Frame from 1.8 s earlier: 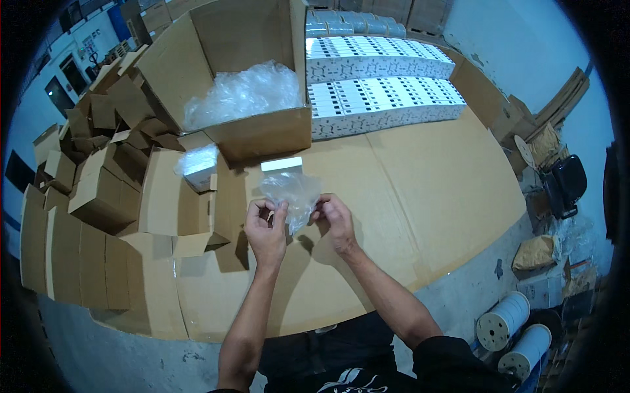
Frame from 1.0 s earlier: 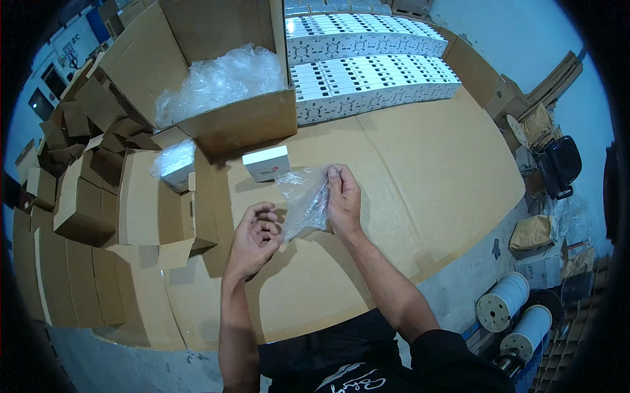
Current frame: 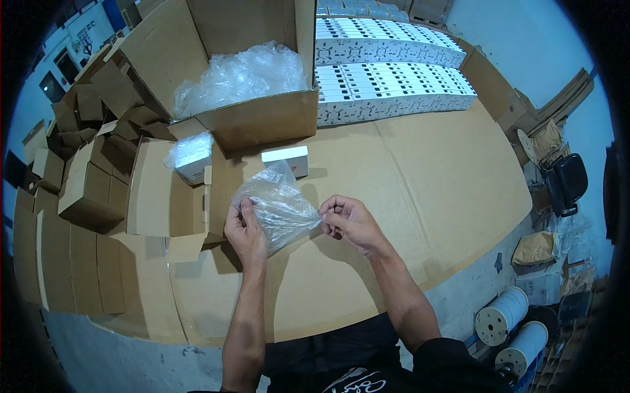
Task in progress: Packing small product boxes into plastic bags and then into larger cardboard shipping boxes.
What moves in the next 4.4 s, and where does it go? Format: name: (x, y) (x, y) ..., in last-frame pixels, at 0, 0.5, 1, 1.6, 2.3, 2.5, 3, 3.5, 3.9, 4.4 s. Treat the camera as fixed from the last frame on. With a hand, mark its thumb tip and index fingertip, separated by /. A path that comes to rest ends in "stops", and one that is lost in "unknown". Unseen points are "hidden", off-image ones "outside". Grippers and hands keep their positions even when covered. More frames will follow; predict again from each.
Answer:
clear plastic bag: (277, 207) (292, 218) (300, 219) (310, 215) (303, 223) (302, 226) (294, 224) (296, 217) (296, 220) (296, 214)
left hand: (244, 198)/(253, 201) (260, 202)/(267, 204) (261, 202)/(268, 206) (308, 229)/(302, 217) (308, 227)/(300, 213) (309, 228)/(301, 212) (304, 222)/(293, 210) (312, 231)/(294, 201) (313, 235)/(296, 204) (312, 234)/(297, 206)
right hand: (319, 217)/(319, 213) (326, 199)/(324, 199) (330, 194)/(328, 208) (339, 171)/(333, 173) (297, 204)/(291, 189) (292, 207)/(290, 192) (295, 214)/(295, 204) (304, 217)/(281, 198) (299, 211)/(293, 205) (313, 217)/(288, 190)

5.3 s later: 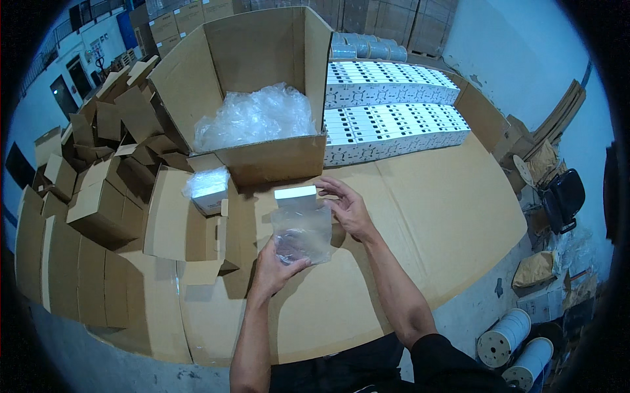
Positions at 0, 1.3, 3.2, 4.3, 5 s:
small white product box: (296, 199) (315, 201) (302, 233) stops
left hand: (309, 263)/(294, 236) (308, 265)/(294, 238) (270, 220)/(275, 208) (288, 228)/(286, 226) (283, 222)/(277, 226)
right hand: (325, 198)/(322, 175) (336, 201)/(345, 190) (319, 204)/(304, 203) (310, 224)/(306, 220) (315, 225)/(308, 206)

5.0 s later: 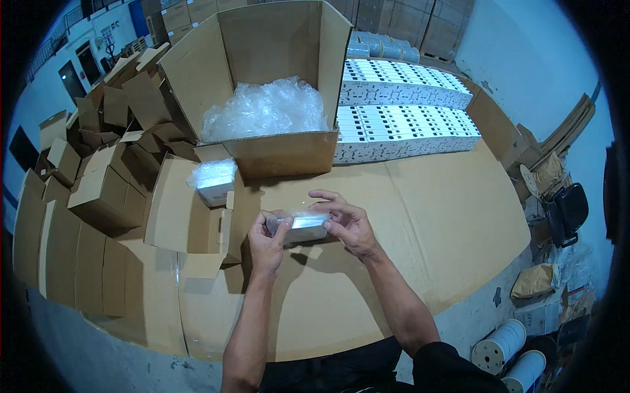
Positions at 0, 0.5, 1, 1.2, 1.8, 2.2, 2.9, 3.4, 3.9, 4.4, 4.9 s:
clear plastic bag: (302, 225) (300, 224) (305, 218) (311, 224) (302, 227) (312, 219) (213, 172) (211, 191) stops
small white product box: (307, 227) (305, 228) (311, 225) (312, 226) (304, 227) (315, 219) (216, 172) (214, 192) (213, 196) stops
left hand: (290, 218)/(283, 221) (283, 216)/(277, 218) (313, 240)/(316, 232) (303, 235)/(306, 226) (301, 228)/(293, 212) (299, 251)/(285, 226) (308, 301)/(297, 275) (308, 301)/(298, 276) (307, 301)/(297, 277) (308, 295)/(298, 268) (304, 232)/(300, 213)
right hand: (323, 222)/(316, 203) (317, 224)/(309, 215) (318, 223)/(310, 213) (318, 222)/(312, 213) (320, 225)/(312, 208) (334, 217)/(332, 205) (251, 170)/(249, 158) (235, 186)/(232, 176) (231, 193)/(230, 184) (262, 209)/(255, 184) (374, 201)/(371, 195)

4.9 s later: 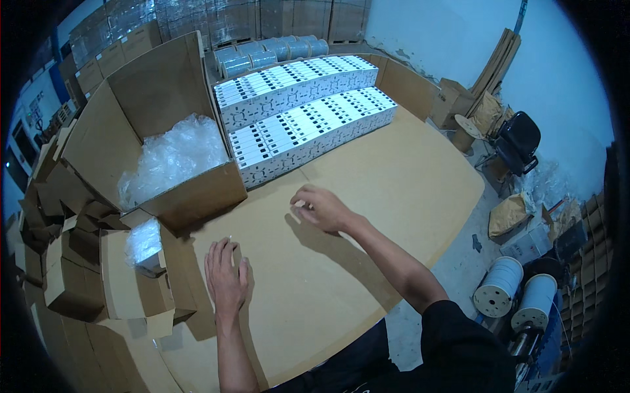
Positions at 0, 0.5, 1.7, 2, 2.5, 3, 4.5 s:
small white product box: hidden hidden (245, 225) (224, 236) stops
left hand: (243, 264)/(233, 247) (238, 260)/(230, 243) (221, 243)/(225, 236) (216, 246)/(213, 236) (219, 252)/(210, 238) (221, 250)/(204, 236) (189, 132)/(193, 122)
right hand: (298, 212)/(294, 206) (280, 175)/(271, 155) (263, 224)/(253, 211) (248, 243)/(244, 235) (250, 240)/(252, 226) (252, 244)/(251, 224) (264, 242)/(260, 230)

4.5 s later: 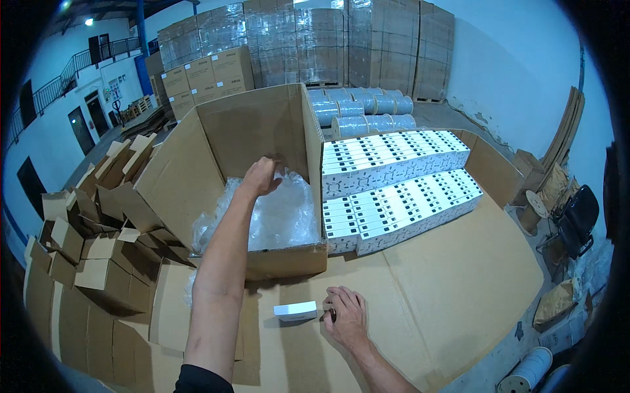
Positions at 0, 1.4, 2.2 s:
clear plastic bag: hidden (247, 257) (306, 360)
left hand: (276, 183)/(281, 173) (262, 255)/(251, 258) (283, 350)/(285, 350)
right hand: (328, 313)/(328, 302) (344, 305)/(342, 300) (327, 349)/(327, 353)

